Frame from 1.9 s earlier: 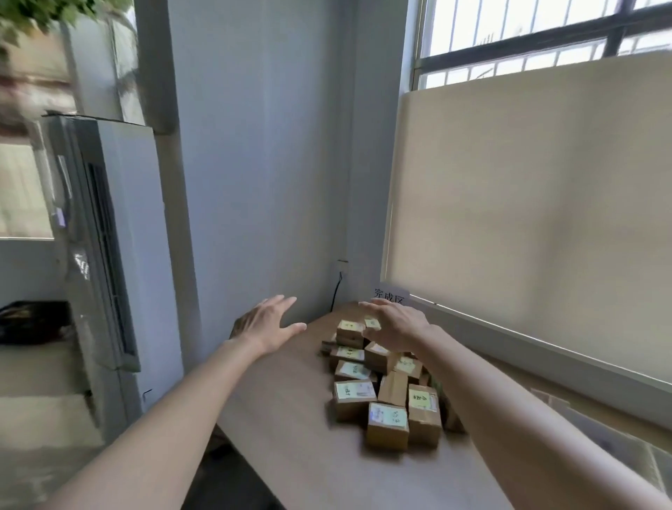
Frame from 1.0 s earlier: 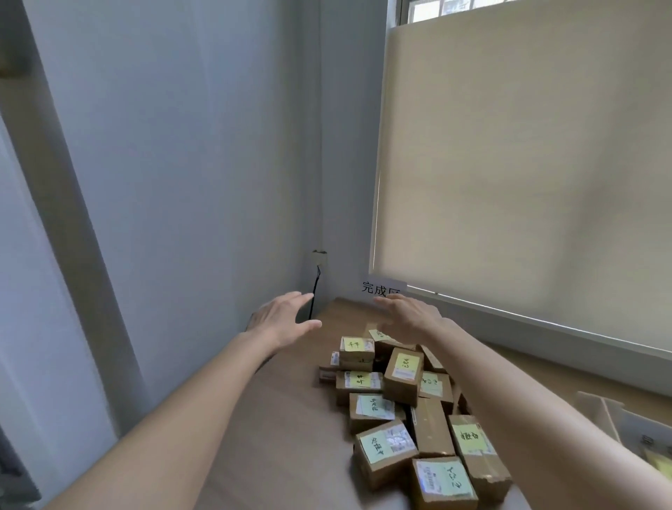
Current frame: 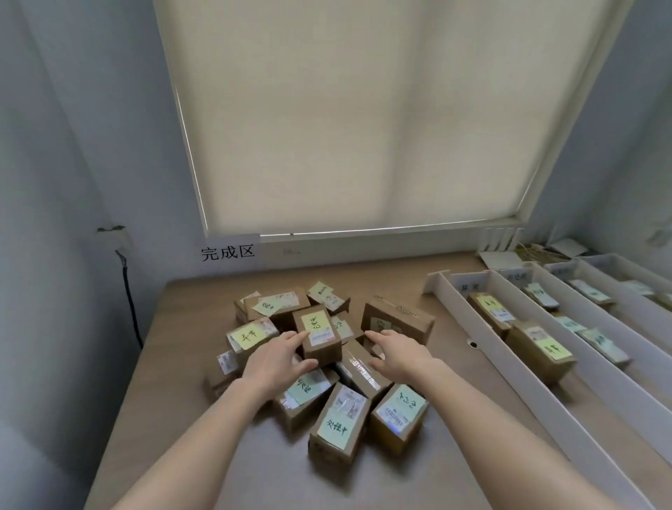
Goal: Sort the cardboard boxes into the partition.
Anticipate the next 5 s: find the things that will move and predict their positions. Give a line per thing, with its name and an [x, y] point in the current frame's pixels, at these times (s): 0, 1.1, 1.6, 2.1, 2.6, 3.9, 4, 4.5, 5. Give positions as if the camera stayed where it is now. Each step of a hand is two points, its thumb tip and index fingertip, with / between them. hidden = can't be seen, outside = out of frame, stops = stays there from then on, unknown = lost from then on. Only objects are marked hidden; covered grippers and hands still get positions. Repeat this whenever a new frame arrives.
cardboard box with green 处理中 note: [339, 424] [340, 428] [338, 427] [367, 370] outside outside outside outside outside
left hand: [318, 358]/[308, 325] [334, 453]/[326, 417] [338, 458]/[329, 419] [363, 424]/[352, 366] outside unknown
right hand: [367, 358]/[364, 326] [345, 463]/[351, 415] [349, 459]/[350, 414] [384, 424]/[388, 360] outside unknown

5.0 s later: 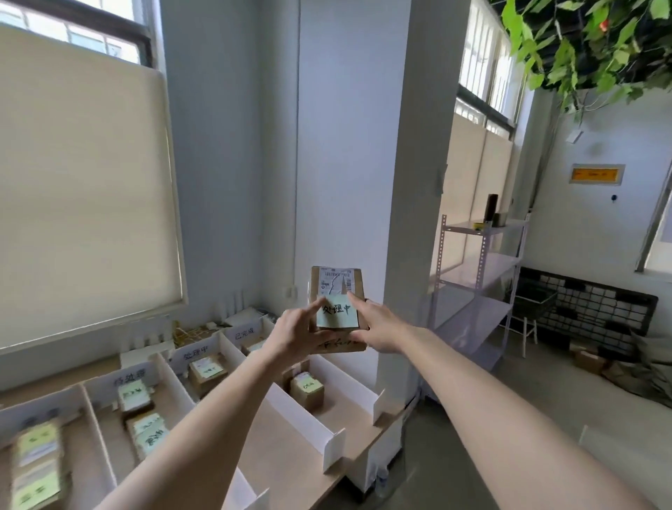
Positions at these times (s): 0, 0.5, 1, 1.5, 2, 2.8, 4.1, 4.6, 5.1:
cardboard box with green 处理中 note: [337, 307] [283, 311] [235, 313] [227, 364] [232, 404] [222, 394] stops
left hand: [337, 328]/[327, 294] [292, 330]/[274, 300] [242, 326]/[226, 305] [232, 374]/[216, 360] [241, 413]/[223, 401] [231, 404]/[211, 393] [105, 323]/[71, 309] outside unknown
right hand: [348, 334]/[351, 289] [303, 331]/[295, 293] [253, 326]/[244, 297] [241, 372]/[233, 351] [244, 410]/[237, 391] [236, 402]/[227, 385] [150, 312]/[134, 298] outside unknown

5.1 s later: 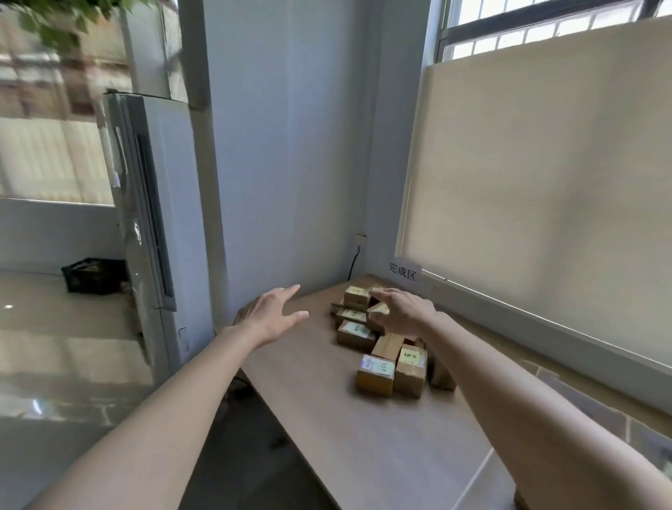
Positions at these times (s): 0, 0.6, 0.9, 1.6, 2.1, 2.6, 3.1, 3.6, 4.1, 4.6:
cardboard box with green note and blue-marked label: [375, 374] [375, 374] [375, 374] [375, 374] [377, 374] [374, 382] [374, 380] [387, 314] [392, 281] [478, 391]
left hand: [308, 311]/[297, 282] [319, 263]/[317, 248] [337, 263]/[339, 251] [361, 316]/[372, 309] [360, 357]/[371, 351] [356, 372]/[370, 360] [358, 371]/[370, 358] [364, 306]/[378, 290] [356, 274]/[378, 256] [400, 364]/[451, 329]
right hand: [369, 312]/[366, 287] [359, 267]/[362, 254] [370, 274]/[376, 263] [378, 330]/[391, 328] [364, 370]/[381, 367] [359, 378]/[381, 369] [361, 378]/[381, 368] [369, 315]/[391, 299] [361, 283]/[390, 259] [398, 386]/[473, 355]

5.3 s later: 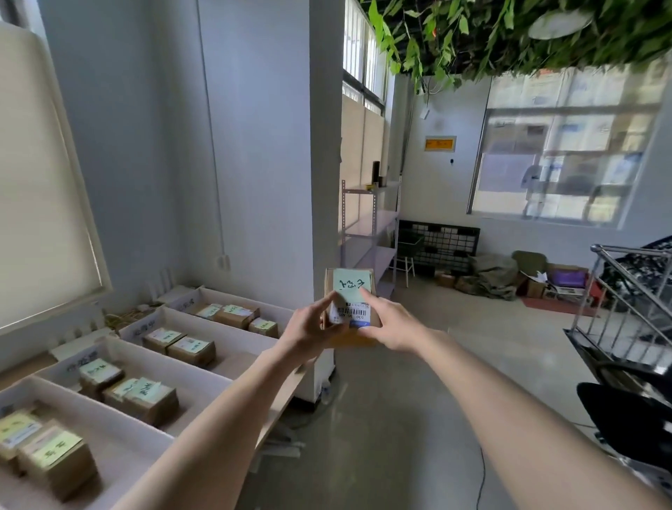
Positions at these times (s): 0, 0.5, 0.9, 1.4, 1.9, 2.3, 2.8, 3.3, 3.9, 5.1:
cardboard box with green note and blue-marked label: [350, 305] [356, 254] [359, 243] [354, 238] [322, 249] [296, 267] [294, 308] [292, 325] [288, 324] hidden
left hand: [346, 322]/[341, 289] [353, 266]/[349, 249] [357, 254]/[351, 239] [351, 251]/[340, 238] [321, 263]/[306, 252] [297, 280]/[281, 273] [299, 318]/[282, 315] [298, 333]/[280, 330] [296, 332]/[277, 328] [230, 287]/[202, 284]
right hand: [358, 328]/[362, 284] [362, 270]/[364, 245] [364, 256]/[363, 235] [356, 251]/[349, 234] [324, 262]/[313, 247] [301, 279]/[289, 266] [303, 315]/[287, 307] [302, 330]/[287, 325] [299, 330]/[283, 325] [234, 282]/[210, 273]

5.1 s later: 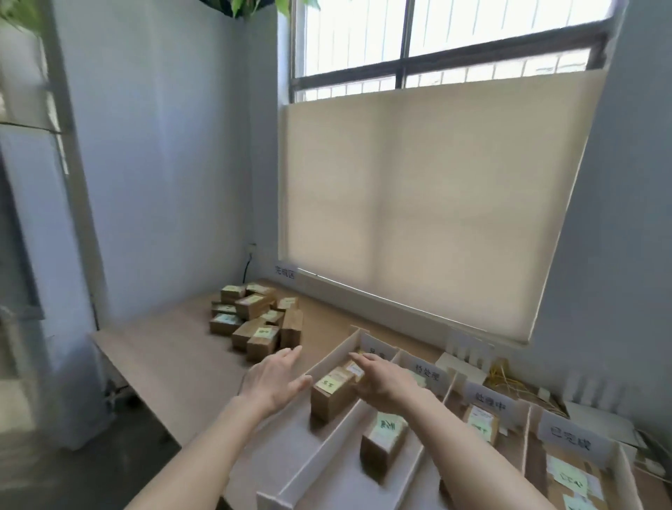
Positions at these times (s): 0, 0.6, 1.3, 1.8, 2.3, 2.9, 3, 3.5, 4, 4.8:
cardboard box with yellow 已完成 note and red-marked label: [251, 306] [251, 306] [251, 306] [251, 306] [251, 306] [251, 306] [251, 306] [250, 306] [249, 301] [225, 270]
left hand: [312, 373]/[301, 340] [135, 320]/[131, 297] [153, 274]/[152, 262] [157, 267]/[159, 256] [168, 263]/[173, 254] [217, 279]/[223, 272] [223, 284]/[228, 278] [237, 302]/[243, 295] [234, 297]/[242, 289] [194, 267]/[213, 255]
right hand: [349, 384]/[347, 348] [166, 327]/[177, 300] [182, 281]/[192, 268] [182, 274]/[192, 262] [188, 271]/[200, 262] [228, 285]/[238, 278] [233, 290]/[244, 282] [240, 304]/[250, 297] [238, 299]/[249, 292] [197, 271]/[215, 259]

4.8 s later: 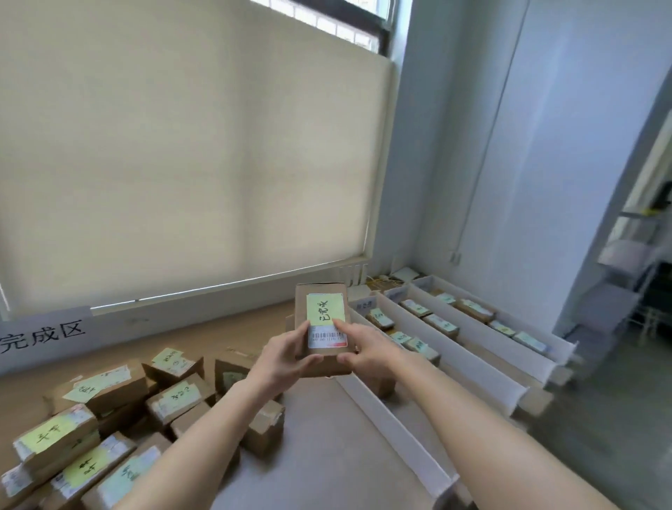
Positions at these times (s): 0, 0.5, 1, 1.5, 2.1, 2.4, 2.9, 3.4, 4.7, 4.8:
cardboard box with yellow 已完成 note and red-marked label: [323, 326] [518, 332] [664, 352] outside [662, 289] [631, 278] [574, 271] [523, 267] [450, 290] [450, 291]
left hand: [321, 356]/[307, 317] [524, 362]/[504, 317] outside/[658, 339] outside [670, 299]/[666, 287] [644, 288]/[638, 276] [594, 278]/[578, 268] [542, 270]/[527, 259] [464, 290]/[450, 284] [465, 292]/[451, 286]
right hand: [338, 356]/[335, 314] [546, 369]/[541, 324] outside outside outside [652, 292]/[642, 273] [599, 278]/[584, 264] [544, 272]/[531, 260] [467, 291]/[455, 283] [467, 292]/[455, 285]

